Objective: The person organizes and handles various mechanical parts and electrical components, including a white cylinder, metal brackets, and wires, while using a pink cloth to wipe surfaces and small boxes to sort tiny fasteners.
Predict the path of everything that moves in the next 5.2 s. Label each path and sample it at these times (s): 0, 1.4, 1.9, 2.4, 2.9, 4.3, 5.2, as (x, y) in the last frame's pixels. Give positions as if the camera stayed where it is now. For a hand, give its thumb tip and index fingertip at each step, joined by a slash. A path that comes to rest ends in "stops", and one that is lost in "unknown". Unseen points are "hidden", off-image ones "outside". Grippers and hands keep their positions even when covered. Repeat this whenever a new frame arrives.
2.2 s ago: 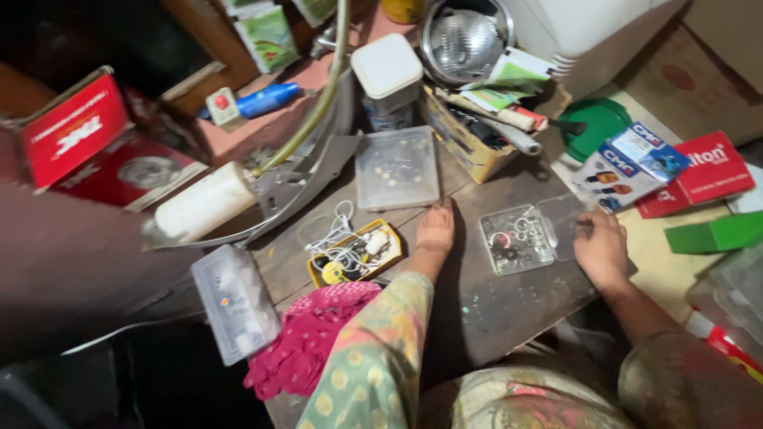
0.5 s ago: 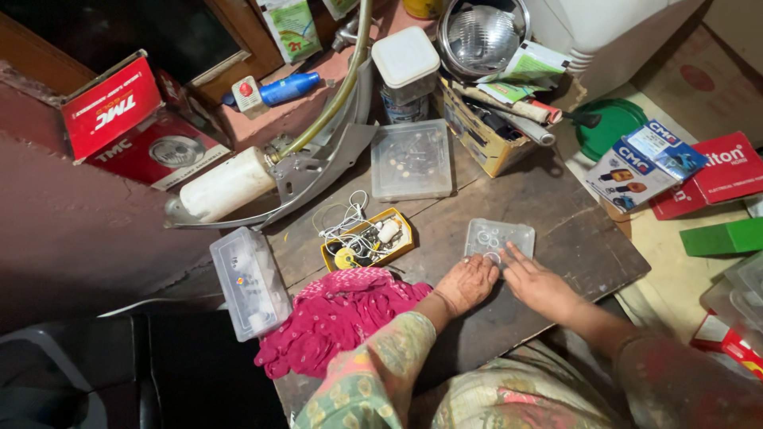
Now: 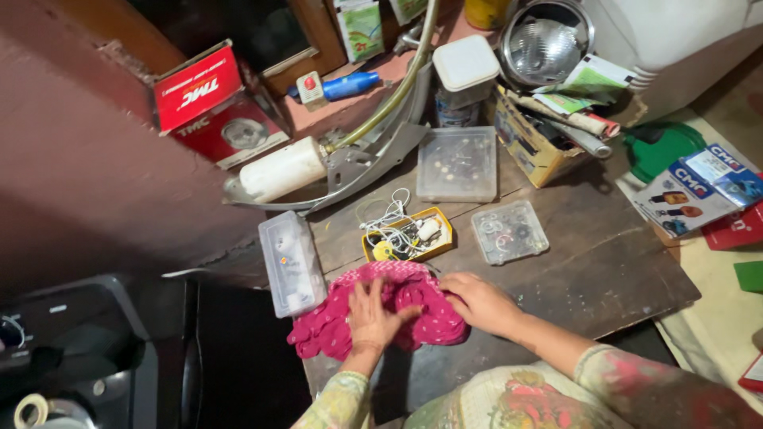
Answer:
small clear box of washers: (509, 231) (516, 231) (485, 243) (551, 205) (577, 180) (577, 189) (577, 189)
pink cloth: (379, 312) (575, 235) (534, 219) (608, 239) (605, 223) (517, 241) (459, 230)
yellow tray of fasteners: (408, 238) (408, 238) (408, 238) (408, 238) (408, 238) (432, 260) (429, 265)
white wired earphones: (392, 219) (392, 219) (392, 219) (392, 219) (392, 219) (392, 219) (417, 242)
yellow round connector with wires: (383, 250) (383, 250) (383, 250) (383, 250) (383, 250) (383, 250) (407, 240)
left hand: (415, 301)/(381, 274) (509, 264)/(509, 199) (491, 284)/(465, 212) (553, 247)/(537, 177) (565, 207)/(551, 178) (395, 283)/(381, 268) (404, 238)/(429, 226)
right hand: (453, 297)/(444, 281) (566, 250)/(593, 221) (531, 234)/(506, 212) (619, 243)/(614, 211) (596, 262)/(576, 222) (511, 257)/(501, 228) (462, 253)/(460, 218)

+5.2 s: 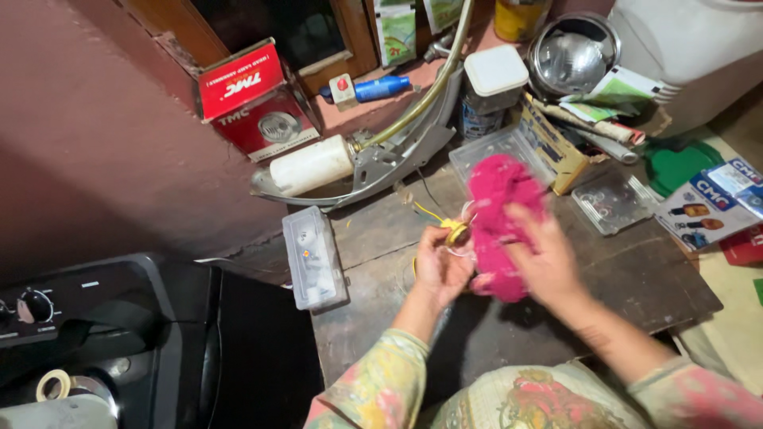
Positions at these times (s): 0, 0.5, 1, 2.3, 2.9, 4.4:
pink cloth: (505, 224) (546, 231) (551, 250) (556, 256) (562, 259) (564, 266)
white wired earphones: (460, 236) (420, 245) (356, 184) (397, 221) (389, 227) (386, 222)
yellow round connector with wires: (454, 231) (408, 237) hidden hidden (382, 253) (382, 253)
small white plug component: (449, 225) (449, 225) (449, 225) (367, 209) (362, 217) (556, 132)
left hand: (449, 230)/(474, 220) (394, 212)/(405, 216) (406, 178)/(405, 178) (410, 224)/(407, 218) (402, 228)/(381, 216) (476, 172)/(469, 164)
right hand: (507, 247)/(507, 212) (555, 231)/(546, 208) (552, 250)/(545, 226) (589, 259)/(603, 237) (596, 245)/(616, 224) (580, 159)/(567, 165)

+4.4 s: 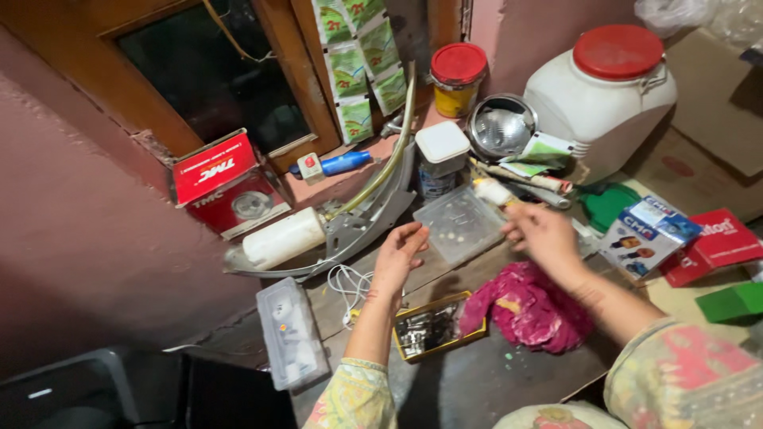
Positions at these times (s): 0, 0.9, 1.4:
white wired earphones: (351, 286) (360, 283) (343, 244)
yellow round connector with wires: (353, 317) (353, 317) (343, 287)
small white plug component: (491, 191) (487, 175) (487, 175)
left hand: (427, 233)/(421, 225) (346, 282)/(317, 282) (342, 226)/(350, 235)
right hand: (513, 213)/(504, 218) (464, 240)/(453, 220) (402, 254)/(395, 219)

